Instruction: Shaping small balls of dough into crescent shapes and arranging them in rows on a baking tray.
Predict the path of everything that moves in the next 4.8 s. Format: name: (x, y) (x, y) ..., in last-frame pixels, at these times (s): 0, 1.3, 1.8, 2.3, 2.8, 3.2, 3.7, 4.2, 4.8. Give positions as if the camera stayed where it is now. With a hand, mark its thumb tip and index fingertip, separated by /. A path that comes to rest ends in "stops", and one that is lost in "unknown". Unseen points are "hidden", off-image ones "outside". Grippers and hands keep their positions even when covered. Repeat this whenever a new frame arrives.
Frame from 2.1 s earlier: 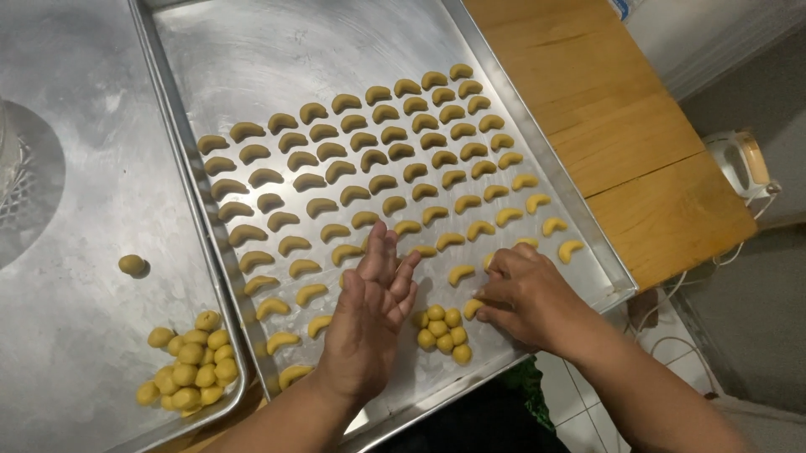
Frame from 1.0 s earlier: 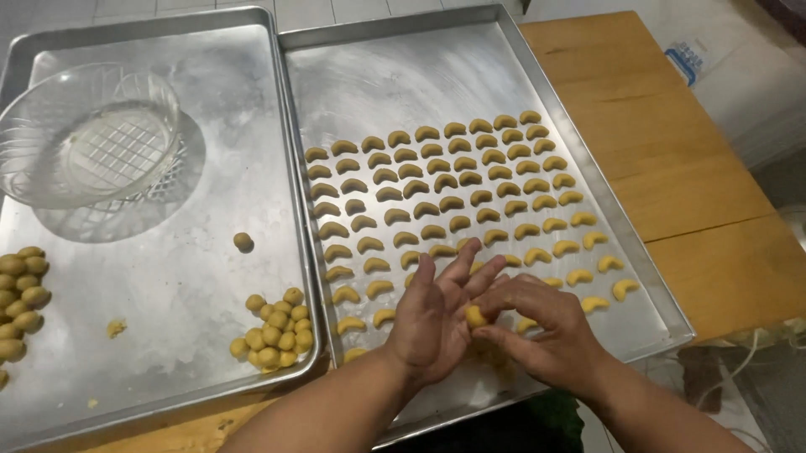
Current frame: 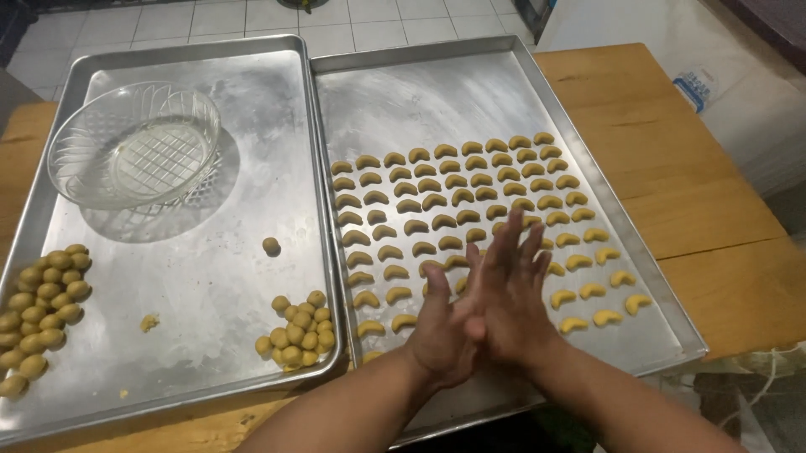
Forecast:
yellow dough piece: hidden hidden hidden (470, 315) (492, 320) (512, 292) (497, 308) stops
left hand: (420, 265)/(503, 244) (425, 277)/(477, 240) (428, 271)/(500, 237) (417, 257)/(488, 241) (460, 280)/(480, 237) (431, 269)/(436, 229) (416, 263)/(424, 230) (418, 260)/(440, 231) (436, 257)/(479, 238)
right hand: (450, 301)/(499, 237) (471, 349)/(500, 240) (456, 384)/(486, 267) (484, 323)/(504, 272) (484, 336)/(481, 321) (509, 309)/(508, 289) (500, 315)/(502, 304) (494, 355)/(499, 344) (494, 377)/(492, 365)

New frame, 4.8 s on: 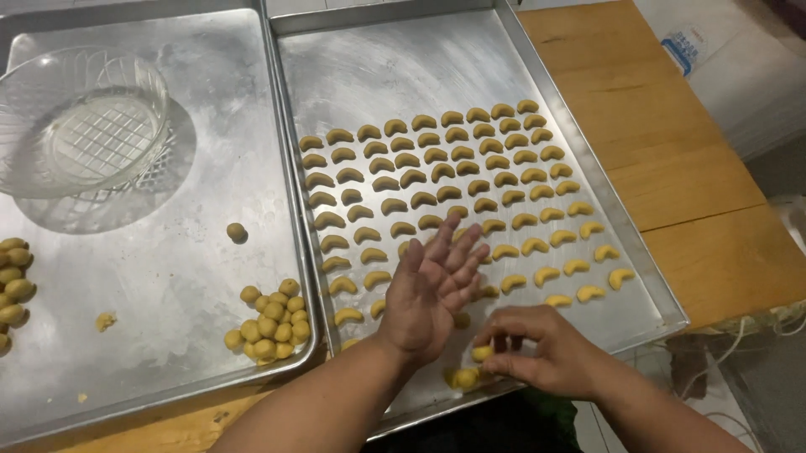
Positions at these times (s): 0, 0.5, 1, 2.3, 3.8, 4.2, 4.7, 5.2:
yellow dough piece: (482, 352) (460, 316) hidden hidden hidden (433, 272) (439, 277) (455, 273)
left hand: (415, 241)/(461, 218) (396, 241)/(480, 223) (415, 246)/(456, 228) (377, 231)/(446, 177) (389, 227)/(442, 199) (376, 220)/(457, 204) (377, 215)/(437, 190) (393, 219)/(407, 188)
right hand: (478, 363)/(475, 351) (454, 299)/(444, 222) (421, 402)/(423, 259) (415, 245)/(456, 162) (424, 312)/(433, 203) (474, 242)/(489, 152) (436, 278)/(430, 260) (456, 280)/(453, 263)

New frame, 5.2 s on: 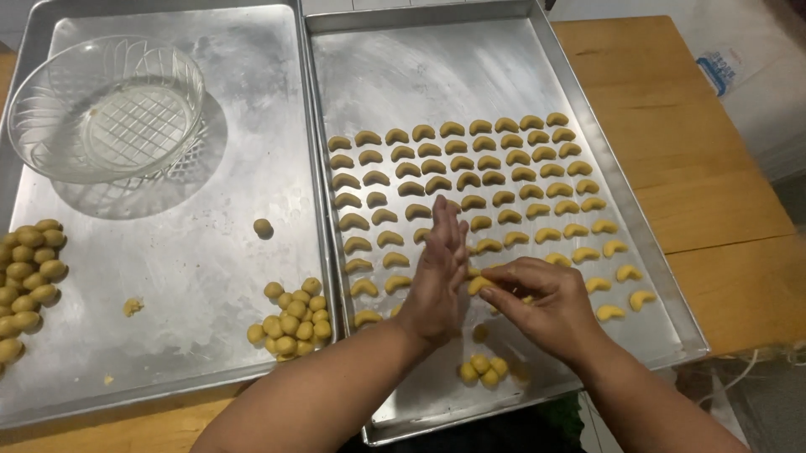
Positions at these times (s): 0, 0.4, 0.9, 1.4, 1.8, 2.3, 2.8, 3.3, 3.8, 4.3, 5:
yellow dough piece: hidden hidden (500, 307) (503, 303) hidden hidden hidden hidden hidden (499, 298) (528, 299)
yellow dough piece: (480, 284) (475, 308) (479, 306) (479, 306) (476, 307) (478, 306) (476, 306) stops
yellow dough piece: (480, 332) (480, 332) (480, 332) (480, 332) (480, 332) (480, 334) (464, 285) (419, 250) (425, 254) stops
left hand: (427, 229)/(438, 196) (423, 220)/(426, 193) (438, 227)/(433, 201) (439, 228)/(438, 202) (443, 229)/(443, 203) (441, 228)/(457, 205) (454, 228)/(487, 223) (401, 191)/(440, 178) (407, 200)/(448, 186) (410, 205)/(448, 190) (411, 207)/(449, 190)
right hand: (481, 292)/(479, 275) (480, 312)/(483, 298) (501, 316)/(501, 296) (509, 313)/(510, 297) (481, 310)/(490, 305) (479, 345)/(491, 333) (463, 297)/(468, 272) (476, 312)/(490, 308) (484, 311)/(495, 299) (503, 306)/(515, 302) (536, 311)/(541, 298)

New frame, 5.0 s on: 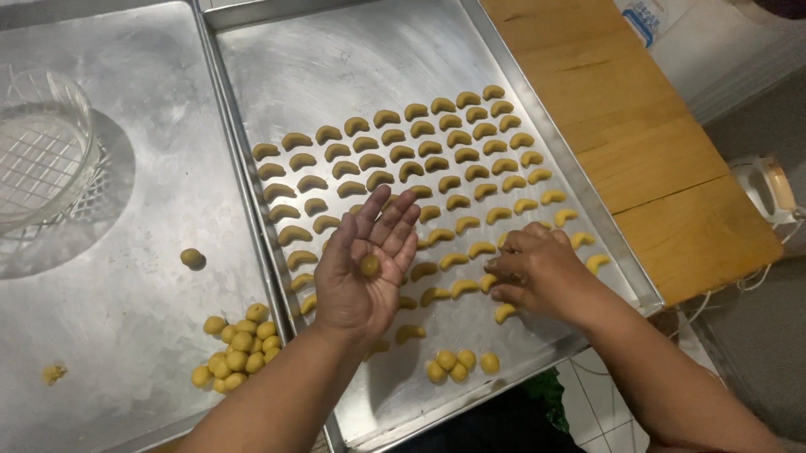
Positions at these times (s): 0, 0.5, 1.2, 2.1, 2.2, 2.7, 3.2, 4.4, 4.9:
yellow dough piece: (489, 282) (476, 286) (457, 292) hidden hidden hidden hidden hidden hidden
yellow dough piece: (463, 287) (433, 295) (439, 300) hidden hidden hidden hidden hidden hidden
yellow dough piece: (369, 266) (338, 263) (318, 287) (315, 282) (315, 282) (315, 281) (314, 282) (305, 278) (307, 278)
left hand: (344, 214)/(386, 187) (301, 207)/(353, 173) (285, 242)/(332, 211) (289, 237)/(326, 205) (292, 237)/(329, 205) (290, 237)/(326, 206) (291, 234)/(326, 204) (275, 233)/(316, 201) (277, 235)/(320, 200)
right hand: (497, 293)/(500, 279) (451, 311)/(443, 291) (468, 308)/(458, 290) (410, 334)/(407, 328) (412, 336)/(419, 337) (402, 312)/(390, 301) (386, 320)/(387, 314) (337, 345)/(353, 341) (356, 362)/(362, 356)

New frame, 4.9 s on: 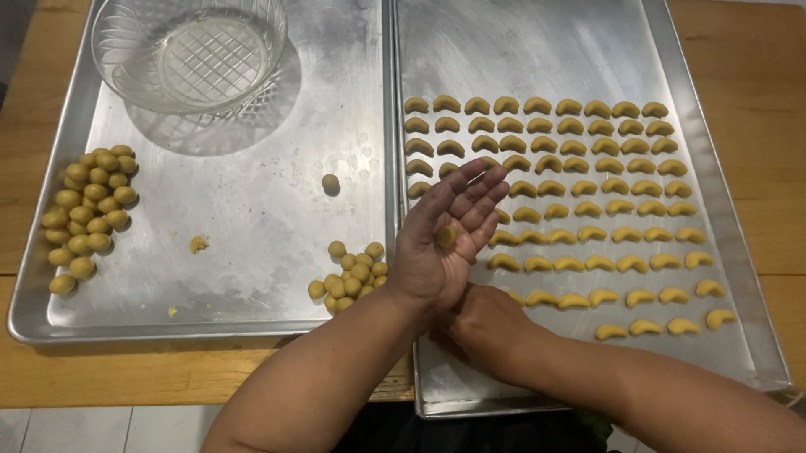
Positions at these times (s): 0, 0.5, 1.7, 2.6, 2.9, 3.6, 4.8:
left hand: (447, 185)/(484, 166) (448, 188)/(484, 167) (456, 200)/(491, 176) (509, 195)/(573, 186) (546, 194)/(666, 209) (534, 224)/(609, 195) (493, 218)/(561, 229)
right hand: (439, 331)/(446, 327) (486, 326)/(487, 319) (508, 337)/(521, 330) (537, 367)/(550, 206) (571, 268)/(638, 156) (549, 275)/(638, 180) (534, 344)/(575, 215)

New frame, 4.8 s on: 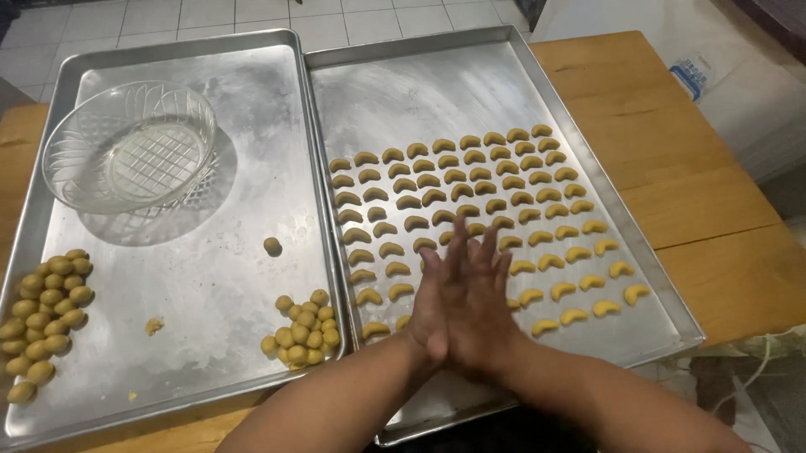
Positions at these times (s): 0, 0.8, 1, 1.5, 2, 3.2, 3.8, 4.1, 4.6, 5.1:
yellow dough piece: hidden (464, 298) (464, 297) (477, 309) (480, 309) (456, 402) stops
left hand: (413, 248)/(475, 246) (410, 242)/(499, 236) (408, 245)/(481, 234) (448, 256)/(465, 229) (416, 255)/(470, 239) (449, 243)/(500, 239) (458, 253)/(502, 248) (463, 252)/(502, 246) stops
right hand: (445, 348)/(461, 232) (515, 295)/(516, 187) (462, 315)/(472, 269) (474, 311)/(470, 299) (494, 311)/(485, 289) (522, 377)/(503, 358) (516, 373)/(510, 367) (510, 380)/(497, 373) (458, 406)/(471, 405) (469, 404)/(471, 400)

